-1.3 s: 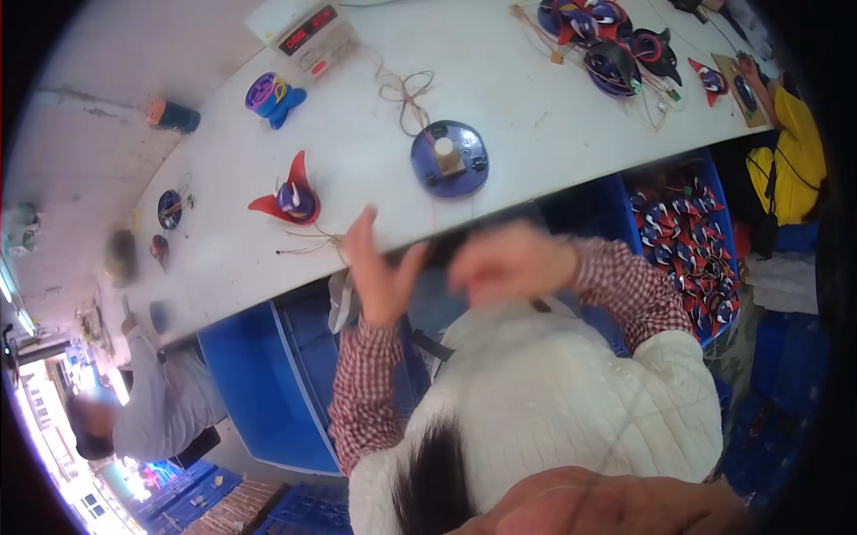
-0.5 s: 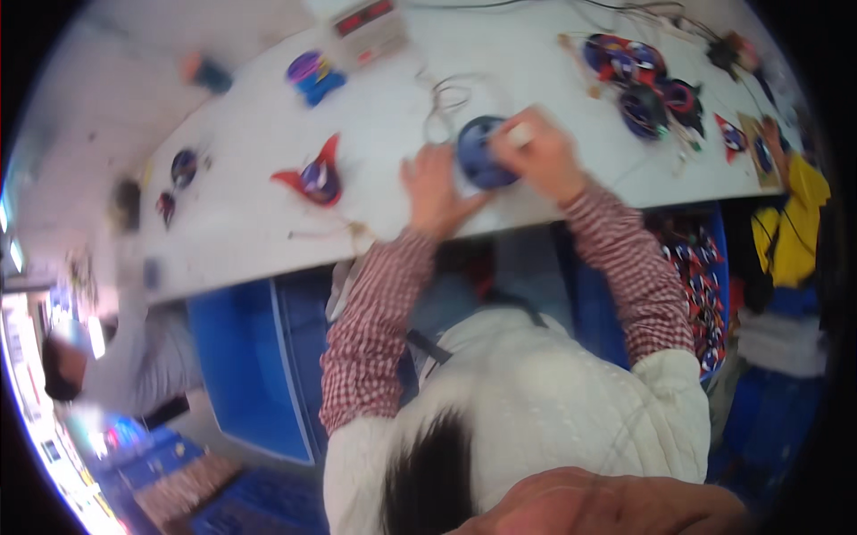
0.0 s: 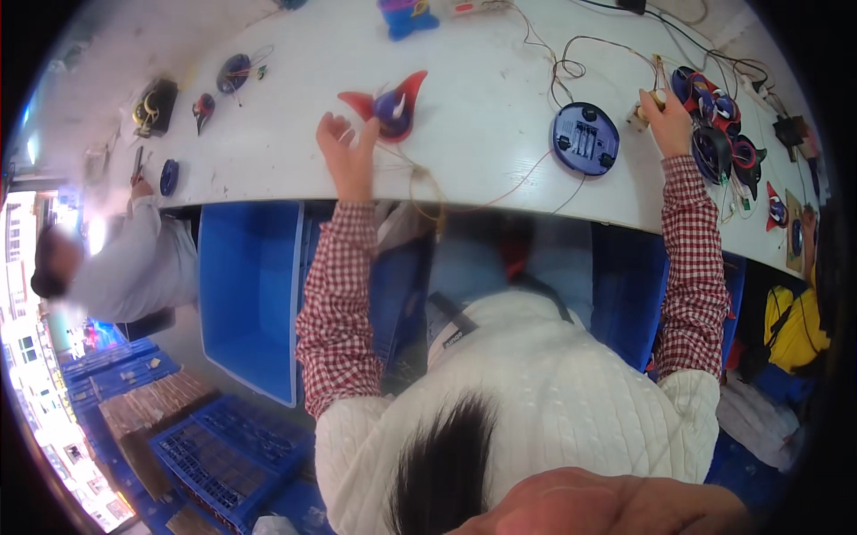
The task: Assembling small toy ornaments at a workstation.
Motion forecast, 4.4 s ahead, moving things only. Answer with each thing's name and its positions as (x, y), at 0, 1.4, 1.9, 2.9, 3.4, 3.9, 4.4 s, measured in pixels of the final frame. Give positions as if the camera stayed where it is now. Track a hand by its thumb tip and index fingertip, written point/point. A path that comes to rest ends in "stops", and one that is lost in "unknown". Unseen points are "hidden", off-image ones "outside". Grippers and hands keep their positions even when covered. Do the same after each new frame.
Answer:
purple toy head with red horns: (390, 111) (496, 111) (585, 118) (452, 102) (207, 126) (221, 115) (221, 115)
round blue toy base: (585, 139) (585, 139) (586, 146) (472, 121) (221, 130) (233, 121) (233, 121)
round blue toy base: (706, 161) (706, 161) (706, 161) (706, 161) (706, 161) (706, 161) (704, 182)
left hand: (374, 124)/(336, 117) (490, 123)/(481, 98) (570, 135)/(562, 102) (459, 121)/(453, 91) (212, 117)/(203, 148) (408, 114)/(410, 91) (704, 173)/(710, 135)
right hand: (640, 96)/(647, 94) (544, 135)/(538, 127) (602, 115)/(598, 107) (500, 91)/(496, 69) (546, 187)/(551, 170) (726, 164)/(725, 163) (707, 177)/(706, 173)

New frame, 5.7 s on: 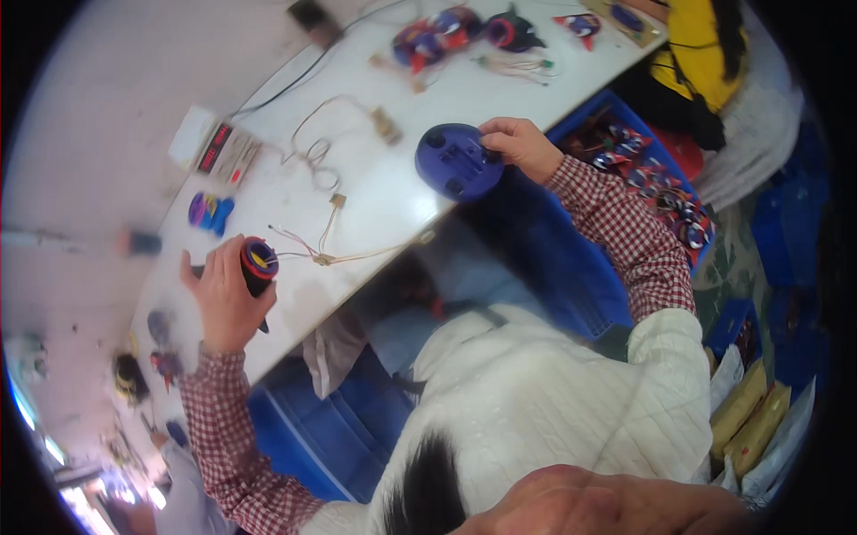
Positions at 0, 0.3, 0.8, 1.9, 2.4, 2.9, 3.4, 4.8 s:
wired test probe with wooden handle: (384, 126) (384, 126) (384, 126) (384, 126) (385, 122) (374, 139) (360, 154) (356, 153)
purple toy head with red horns: (254, 265) (194, 337) (243, 281) (226, 298) stops
round blue toy base: (459, 160) (388, 204) (385, 198) (368, 216) (368, 216) (370, 227) (363, 228) (354, 230)
wire harness with small circuit boards: (323, 258) (246, 321) (280, 310) (262, 312) stops
left hand: (269, 279)/(247, 229) (206, 348)/(193, 317) (251, 289)/(250, 262) (216, 269)/(211, 276) (333, 241)/(318, 230) (341, 233)/(336, 226) (328, 218)/(328, 210) (323, 213)/(326, 199)
right hand: (486, 141)/(477, 137) (415, 178)/(406, 175) (407, 174)/(403, 169) (407, 152)/(409, 137) (380, 124)/(389, 113) (387, 134)/(384, 134) (380, 143)/(375, 141) (362, 151)/(361, 148)

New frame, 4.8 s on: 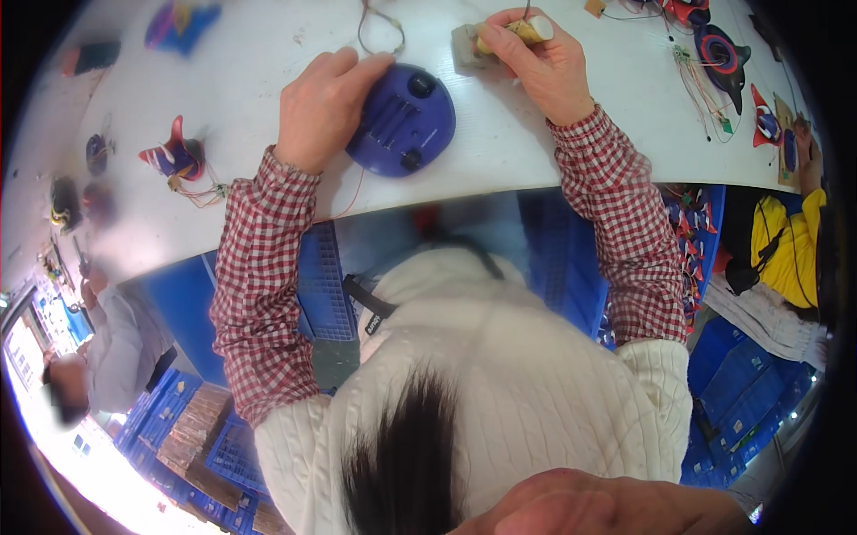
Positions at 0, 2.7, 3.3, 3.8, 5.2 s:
wired test probe with wooden handle: (487, 41) (467, 37) (496, 38) (445, 111) (432, 139)
round blue toy base: (400, 120) (391, 131) (415, 131) (435, 122) (431, 132)
left hand: (367, 76)/(383, 59) (367, 81)/(385, 61) (391, 82)/(399, 67) (394, 92)/(388, 85) (311, 155)/(302, 137)
right hand: (486, 31)/(482, 22) (461, 34)/(461, 24) (505, 32)/(501, 21) (442, 112)/(446, 91) (440, 154)/(453, 115)

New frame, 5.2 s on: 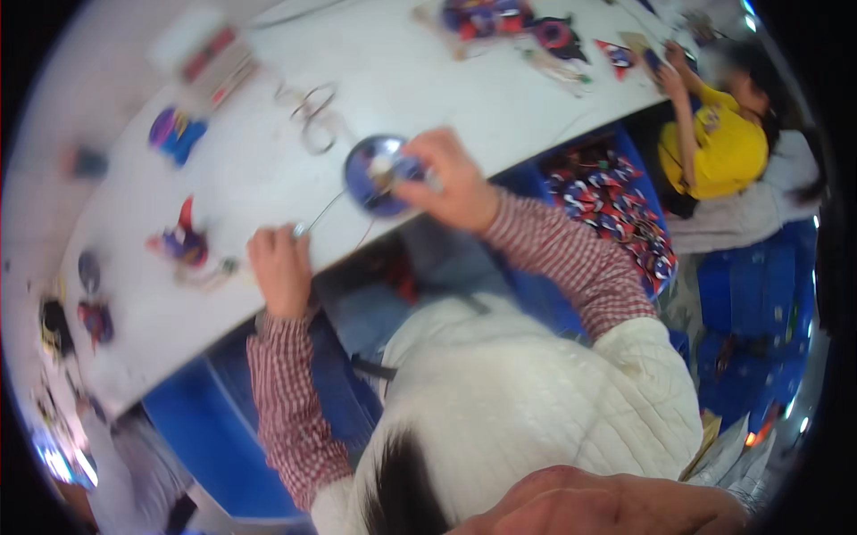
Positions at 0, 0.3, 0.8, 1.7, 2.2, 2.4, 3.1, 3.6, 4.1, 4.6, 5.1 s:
wire harness with small circuit boards: (229, 265) (252, 254) (230, 293) (238, 264) (238, 269) (235, 272) (233, 277) (239, 252) (247, 242) (247, 254) (247, 252)
left hand: (304, 238)/(294, 223) (321, 252)/(312, 236) (279, 287)/(265, 274) (221, 303)/(216, 297) (232, 311)/(222, 300) (234, 310)/(224, 299) (229, 321)/(223, 307) (254, 323)/(246, 312) (251, 319)/(247, 307) (258, 243)/(253, 232) (255, 239)/(255, 239)
right hand: (405, 189)/(405, 154) (380, 255)/(369, 229) (346, 242)/(338, 237) (337, 237)/(332, 227) (264, 237)/(260, 229) (266, 238)/(267, 231) (266, 250)/(262, 237) (260, 313)/(261, 305) (282, 291)/(266, 275) (358, 221)/(348, 215) (351, 226)/(344, 220)

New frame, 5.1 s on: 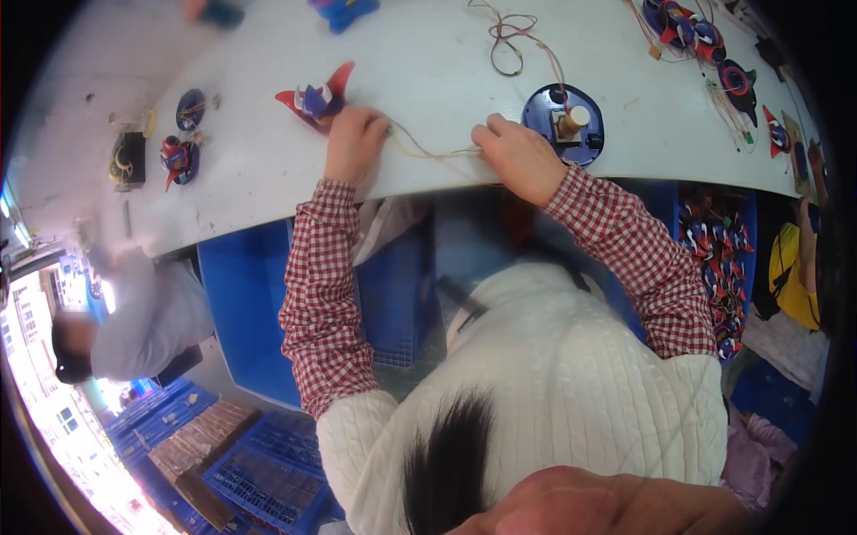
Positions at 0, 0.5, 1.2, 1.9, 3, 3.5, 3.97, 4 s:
left hand: (385, 124)/(383, 125) (347, 133)/(343, 122) (328, 207)/(327, 195) (392, 213)/(385, 201) (397, 203)/(393, 190) (409, 198)/(410, 187) stops
right hand: (491, 150)/(487, 142) (483, 158)/(480, 149) (478, 156)/(477, 149) (472, 156)/(474, 149) (471, 156)/(472, 146) (430, 194)/(418, 182) (435, 187)/(425, 177) (436, 189)/(426, 178)

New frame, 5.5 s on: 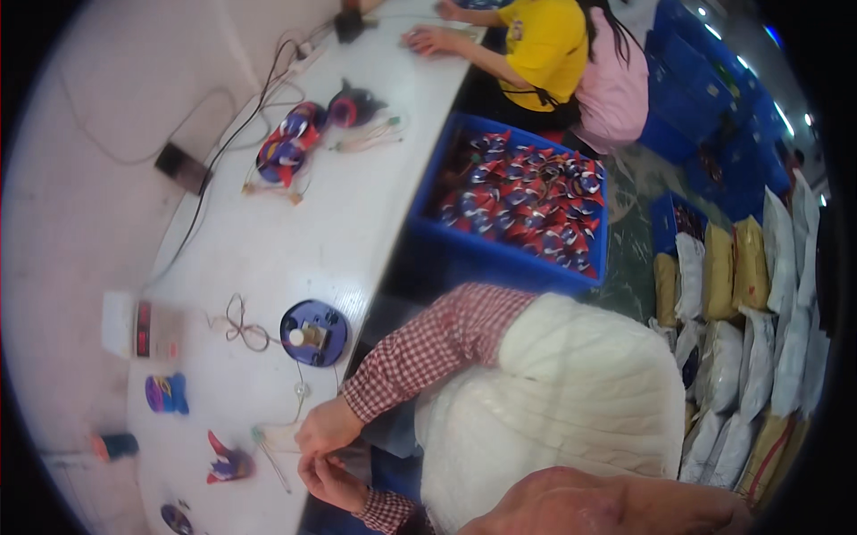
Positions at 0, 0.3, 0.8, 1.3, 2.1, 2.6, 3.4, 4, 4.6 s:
wired test probe with wooden handle: (308, 336) (308, 336) (308, 336) (324, 337) (276, 277) stops
purple toy head with red horns: (228, 461) (228, 461) (228, 461) (228, 461) (228, 458) (227, 447) (255, 366) (299, 333) (284, 359)
round blue toy base: (313, 333) (313, 333) (313, 333) (311, 323) (313, 336) (313, 336) (313, 336) (329, 332) (308, 371)
wire harness with small circuit boards: (260, 436) (260, 434) (262, 435) (262, 435) (262, 435) (266, 434) (303, 395) hidden hidden
left hand: (315, 458)/(310, 453) (313, 456)/(311, 452) (324, 430)/(283, 429) (355, 336)/(284, 330) (249, 447)/(222, 471) (243, 451)/(229, 455) (257, 360)/(258, 372) (280, 348)/(276, 340) (279, 389)/(274, 375)
right hand: (318, 454)/(316, 452) (316, 454)/(314, 450) (342, 331)/(323, 312) (323, 345)/(310, 337) (268, 367)/(240, 360) (278, 429)/(270, 429) (312, 394)/(303, 387) (311, 312)/(300, 310) (283, 341)/(270, 341)

